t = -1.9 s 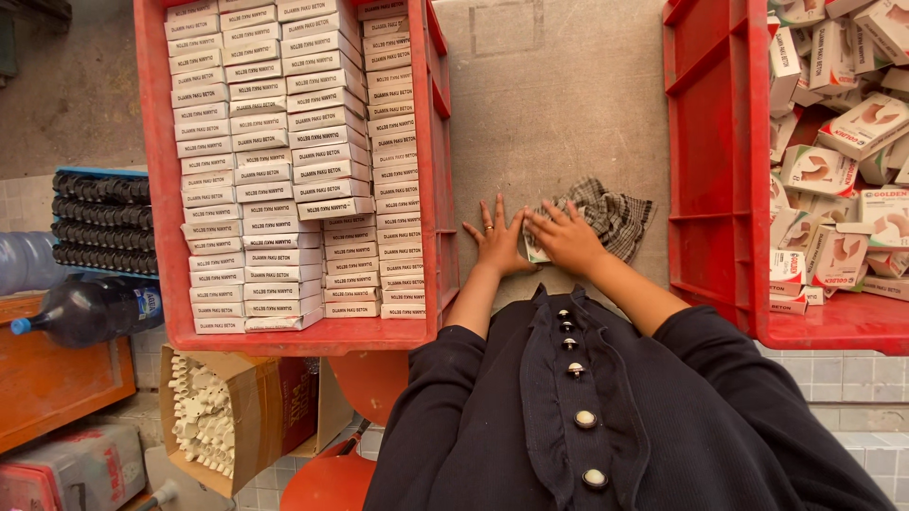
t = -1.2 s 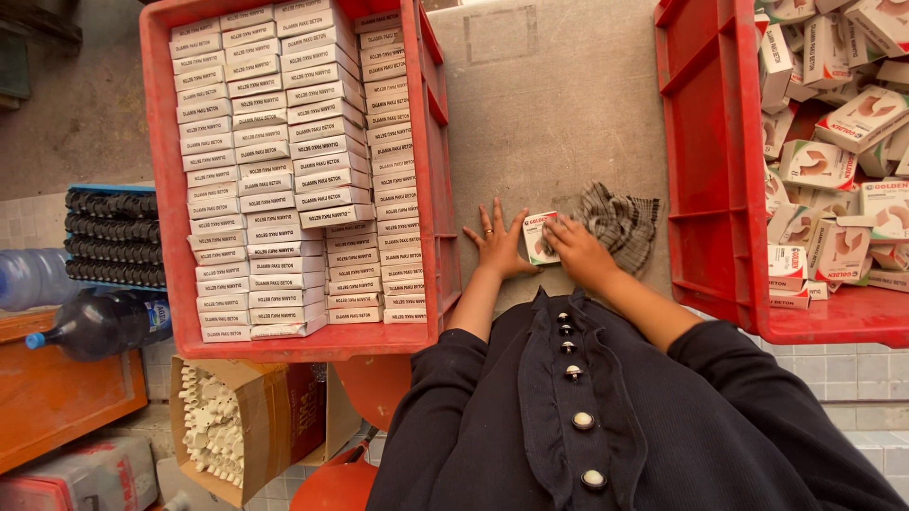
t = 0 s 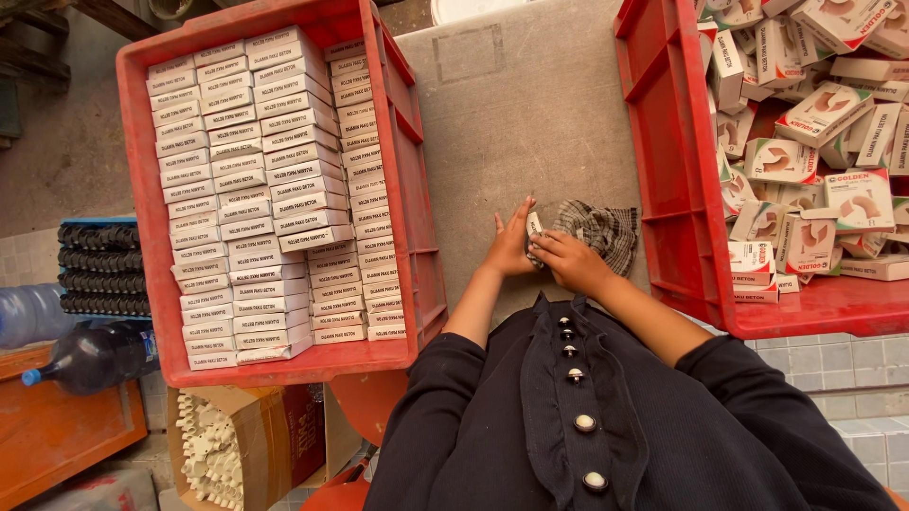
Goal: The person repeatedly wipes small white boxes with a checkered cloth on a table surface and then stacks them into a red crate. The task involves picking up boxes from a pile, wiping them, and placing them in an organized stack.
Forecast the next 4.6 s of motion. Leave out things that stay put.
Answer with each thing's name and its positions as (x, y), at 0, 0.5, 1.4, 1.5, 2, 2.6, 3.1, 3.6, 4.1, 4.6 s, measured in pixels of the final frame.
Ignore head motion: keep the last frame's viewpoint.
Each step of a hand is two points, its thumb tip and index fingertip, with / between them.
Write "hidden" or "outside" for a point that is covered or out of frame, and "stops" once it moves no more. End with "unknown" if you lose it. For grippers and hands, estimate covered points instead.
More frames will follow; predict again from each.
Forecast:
checkered cloth: (596, 234) (599, 233) (597, 223) (599, 230) (596, 233) (591, 227) (595, 221) (578, 213) (600, 224) (587, 215)
left hand: (539, 266)/(530, 197) (550, 265)/(543, 203) (551, 264)/(544, 203) (549, 263)/(546, 203) (526, 271)/(523, 211) (528, 276)/(521, 208) (529, 273)/(526, 214) (527, 271)/(522, 215) (542, 269)/(535, 213) (542, 270)/(525, 210)
right hand: (547, 253)/(529, 249) (555, 252)/(538, 244) (551, 231)/(534, 225) (557, 254)/(541, 247) (529, 277)/(517, 252) (527, 259)/(514, 241) (539, 240)/(525, 239) (527, 245)/(520, 242) (556, 243)/(543, 233) (532, 230)/(520, 229)

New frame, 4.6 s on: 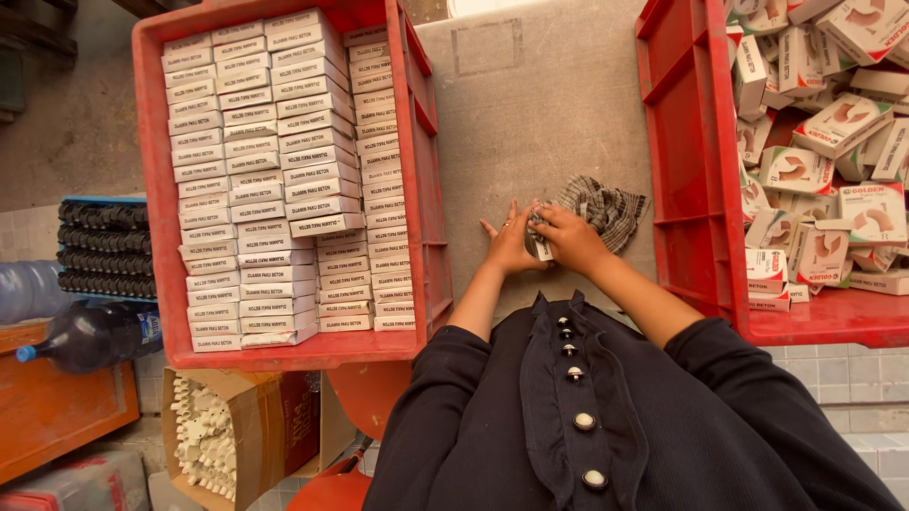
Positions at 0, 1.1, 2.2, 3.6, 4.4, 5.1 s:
small white box: (541, 237) (534, 220) (317, 228) (314, 243) stops
small white box: hidden hidden hidden hidden (778, 236) (742, 165)
left hand: (550, 268)/(536, 207) (562, 240)/(503, 202) (329, 239)/(318, 241) (813, 168)/(762, 153) (790, 232)/(783, 222) (718, 154)/(740, 114)
right hand: (543, 227)/(531, 226) (554, 244)/(569, 219) (288, 223)/(340, 221) (855, 175)/(841, 167) (746, 270)/(774, 249) (709, 194)/(762, 123)

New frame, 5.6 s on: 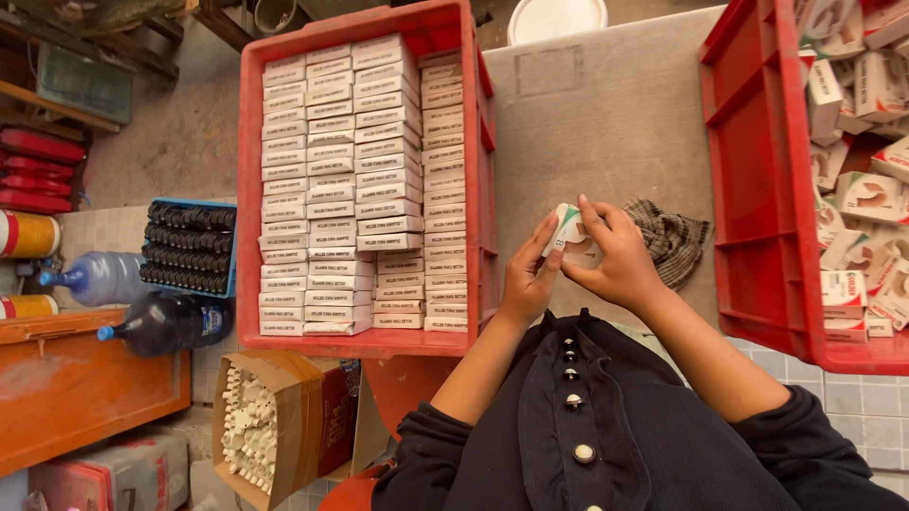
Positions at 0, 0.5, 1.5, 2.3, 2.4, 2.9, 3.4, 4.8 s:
checkered cloth: (665, 241) (665, 241) (611, 247) (610, 257) (609, 247) (623, 240) (627, 247) (629, 248)
small white box: (571, 234) (546, 269) (566, 261) (566, 260) (566, 262) (573, 262) (583, 269) (583, 263)
left hand: (560, 249)/(556, 215) (561, 292)/(525, 261) (567, 292)/(563, 229) (568, 289)/(559, 226) (568, 291)/(559, 226) (571, 291)/(560, 225) (591, 297)/(574, 222) (586, 297)/(581, 239)
right hand: (560, 259)/(577, 197) (559, 286)/(532, 251) (572, 278)/(559, 263) (576, 290)/(561, 279) (573, 272)/(559, 265) (582, 256)/(569, 239) (593, 264)/(578, 247) (595, 280)/(577, 272)

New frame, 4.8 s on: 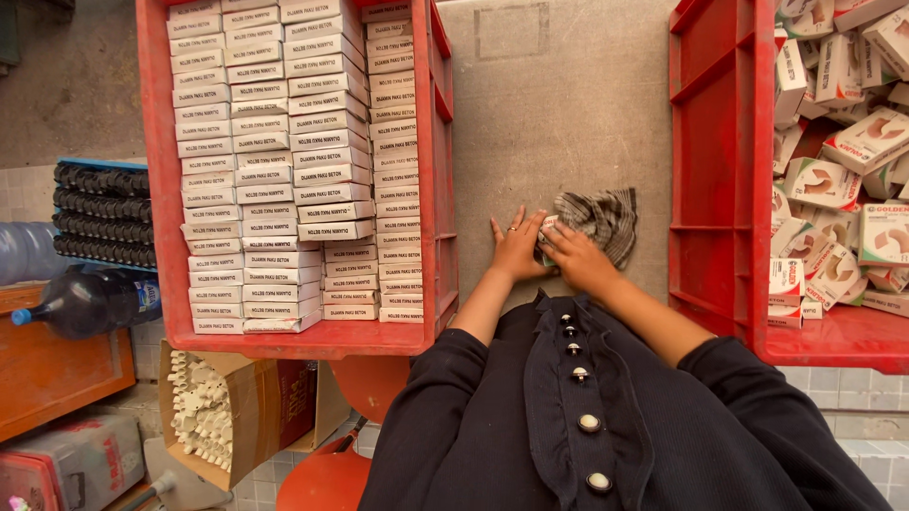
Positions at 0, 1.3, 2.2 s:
checkered cloth: (595, 224) (618, 219) (600, 232)
left hand: (550, 272)/(547, 212) (556, 274)/(541, 205) (561, 265)/(555, 195)
right hand: (560, 256)/(542, 247) (577, 229)/(569, 211) (574, 250)/(557, 245)

